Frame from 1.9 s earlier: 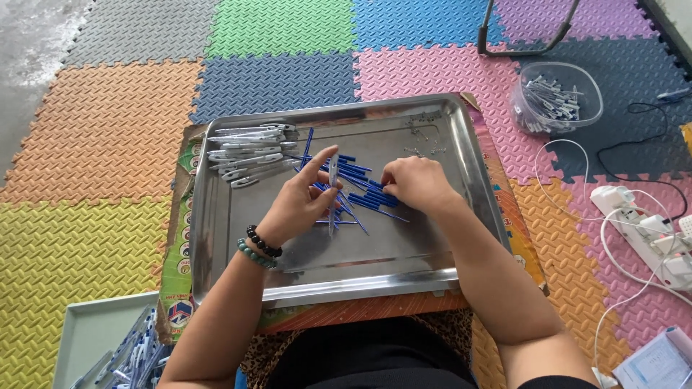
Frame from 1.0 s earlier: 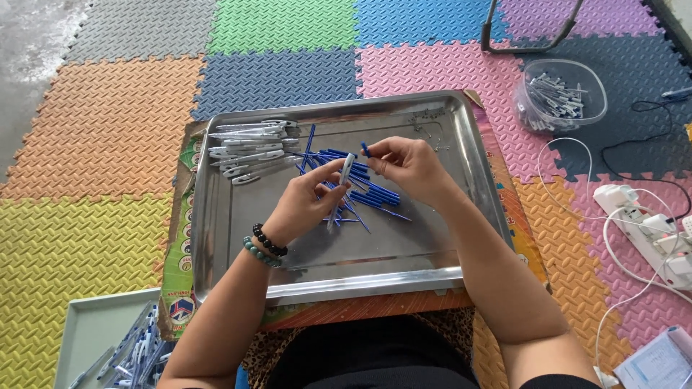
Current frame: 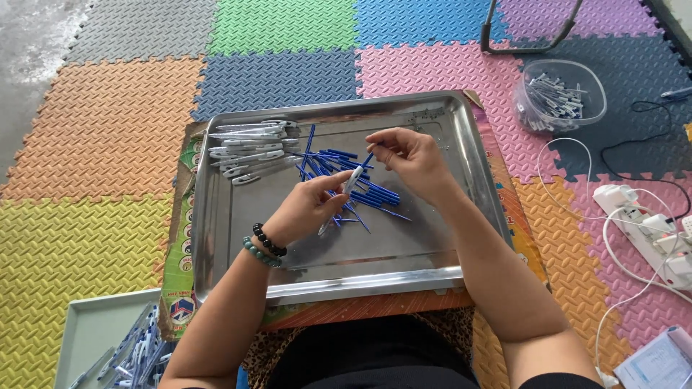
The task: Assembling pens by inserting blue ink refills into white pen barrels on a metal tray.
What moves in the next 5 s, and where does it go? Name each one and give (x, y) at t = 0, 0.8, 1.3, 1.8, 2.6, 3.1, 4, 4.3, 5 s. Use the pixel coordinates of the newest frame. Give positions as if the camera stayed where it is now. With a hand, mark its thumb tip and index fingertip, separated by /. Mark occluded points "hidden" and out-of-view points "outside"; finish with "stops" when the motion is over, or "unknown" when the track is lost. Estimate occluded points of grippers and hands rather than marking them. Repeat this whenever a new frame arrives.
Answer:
white pen barrel: (342, 200) (343, 196) (345, 195) (346, 196) (349, 200) (350, 203) (90, 291) hidden hidden
left hand: (342, 201)/(351, 169) (343, 200)/(350, 171) (344, 198)/(348, 183) (345, 200)/(349, 184) (350, 202)/(353, 187) (350, 206)/(355, 190) (93, 299)/(90, 307) (143, 343)/(133, 335) (257, 163)/(263, 155)
right hand: (374, 151)/(370, 139) (371, 148)/(370, 148) (369, 156)/(367, 156) (366, 154)/(368, 159) (371, 153)/(374, 161) (373, 158)/(376, 162) (403, 163)/(407, 161) (396, 168)/(399, 164) (398, 163)/(397, 160)

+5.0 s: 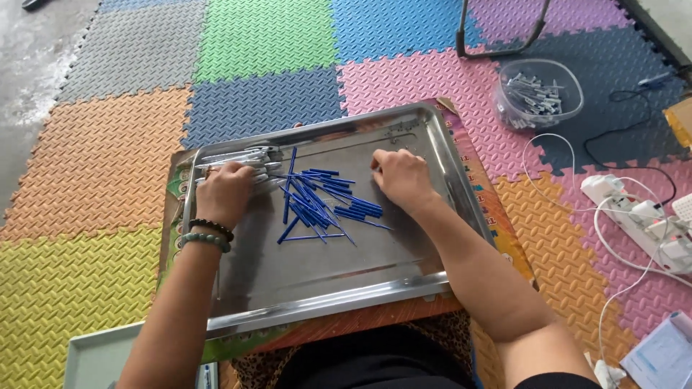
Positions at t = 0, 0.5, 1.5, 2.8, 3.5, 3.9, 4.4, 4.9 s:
white pen barrel: hidden (241, 173) (331, 218) (325, 223) (321, 215) (319, 219) (320, 227) (323, 227)
left hand: (243, 183)/(249, 175) (243, 180)/(257, 156) (334, 207)/(332, 184) (328, 208)/(328, 183) (321, 205)/(322, 181) (319, 204)/(322, 183) (325, 212)/(330, 189) (326, 214)/(334, 192)
right hand: (380, 171)/(379, 169) (358, 167)/(354, 162) (336, 181)/(336, 177) (343, 152)/(342, 144) (343, 199)/(346, 195) (338, 180)/(337, 173) (339, 179)/(334, 182) (345, 163)/(336, 159)

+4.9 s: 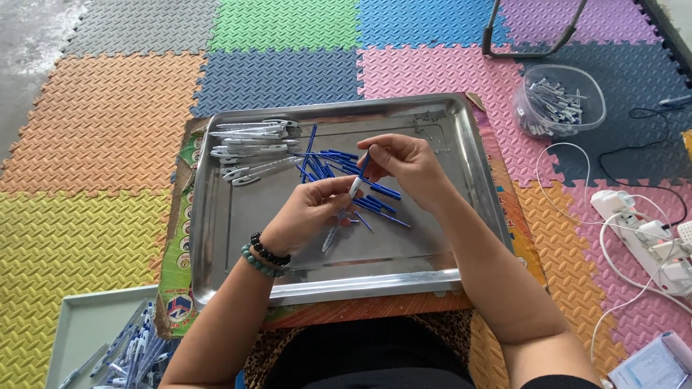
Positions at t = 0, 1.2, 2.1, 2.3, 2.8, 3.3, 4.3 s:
white pen barrel: (342, 213) (342, 211) (346, 219) (348, 222) (348, 224) (347, 215) (115, 315)
left hand: (347, 200)/(357, 178) (346, 192)/(352, 174) (349, 198)/(360, 182) (353, 202)/(363, 185) (353, 204)/(362, 186) (351, 198)/(356, 180) (122, 316)/(115, 310)
right hand: (373, 150)/(363, 145) (360, 169)/(356, 169) (365, 174)/(366, 174) (366, 178)/(369, 177) (365, 178)/(373, 179) (358, 165)/(370, 174) (421, 191)/(418, 183)

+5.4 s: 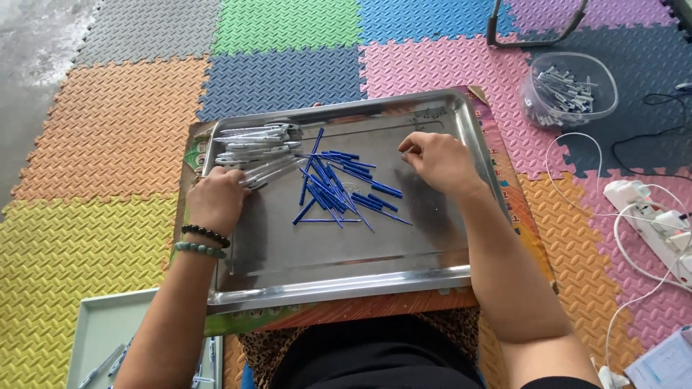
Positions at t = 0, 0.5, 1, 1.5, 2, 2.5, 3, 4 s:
white pen barrel: (255, 173) (262, 173) (345, 178) (355, 206) (330, 194) (327, 196) (327, 203) (333, 213)
left hand: (245, 192)/(242, 181) (248, 191)/(245, 181) (343, 173)/(326, 129) (357, 190)/(345, 147) (323, 168)/(320, 139) (320, 167)/(320, 138) (329, 177)/(333, 155) (342, 194)/(350, 166)
right hand: (408, 158)/(403, 153) (405, 155)/(400, 150) (376, 148)/(377, 142) (355, 172)/(357, 166) (364, 163)/(364, 163) (379, 163)/(381, 163) (389, 131)/(386, 132) (367, 159)/(360, 150)

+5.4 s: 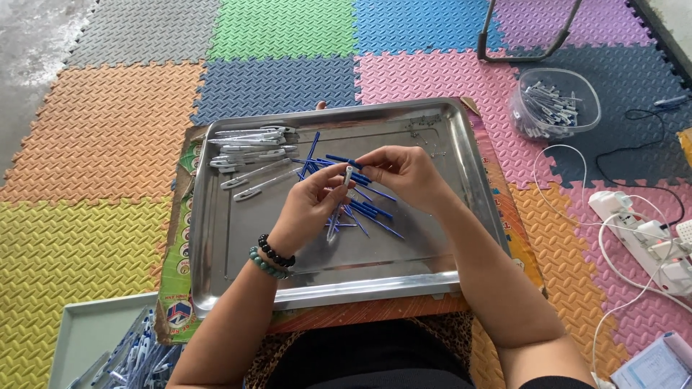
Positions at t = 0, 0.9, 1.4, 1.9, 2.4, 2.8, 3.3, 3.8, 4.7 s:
short blue pen plunger: (358, 165) (364, 159) (366, 160) (364, 169) (371, 155) (370, 160) hidden hidden hidden
left hand: (343, 190)/(347, 164) (351, 199)/(354, 179) (352, 197)/(349, 179) (351, 197)/(349, 182) (347, 199)/(350, 186) (346, 202)/(350, 187) (347, 203)/(350, 189) (349, 207)/(351, 192) (249, 181)/(251, 159)
right hand: (368, 173)/(360, 163) (366, 157)/(364, 139) (370, 156)/(369, 147) (371, 159)/(366, 155) (378, 147)/(371, 145) (373, 156)/(366, 157) (373, 155)/(369, 165) (372, 154)/(378, 177) (399, 134)/(401, 132)

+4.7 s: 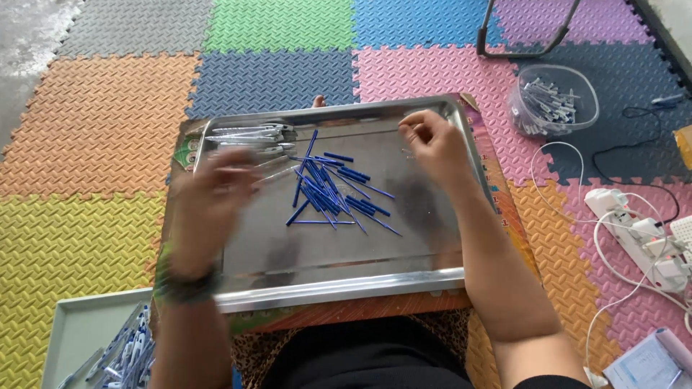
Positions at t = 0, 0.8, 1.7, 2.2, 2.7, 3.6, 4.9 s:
white pen barrel: (270, 177) (270, 177) (279, 160) (343, 156) (346, 196) (333, 190) (331, 213)
blue ink refill: (372, 188) (372, 188) (372, 188) (372, 188) (372, 188) (373, 187) (371, 163)
left hand: (249, 176)/(251, 154) (80, 302)/(77, 298) (269, 177)/(263, 167) (320, 146)/(312, 120) (351, 189)/(352, 154) (337, 179)/(336, 150) (343, 207)/(351, 180)
right hand: (401, 130)/(403, 128) (415, 161)/(414, 157) (398, 137)/(393, 126) (372, 148)/(374, 137) (367, 151)/(367, 145) (384, 187)/(387, 183) (386, 144)/(384, 144)

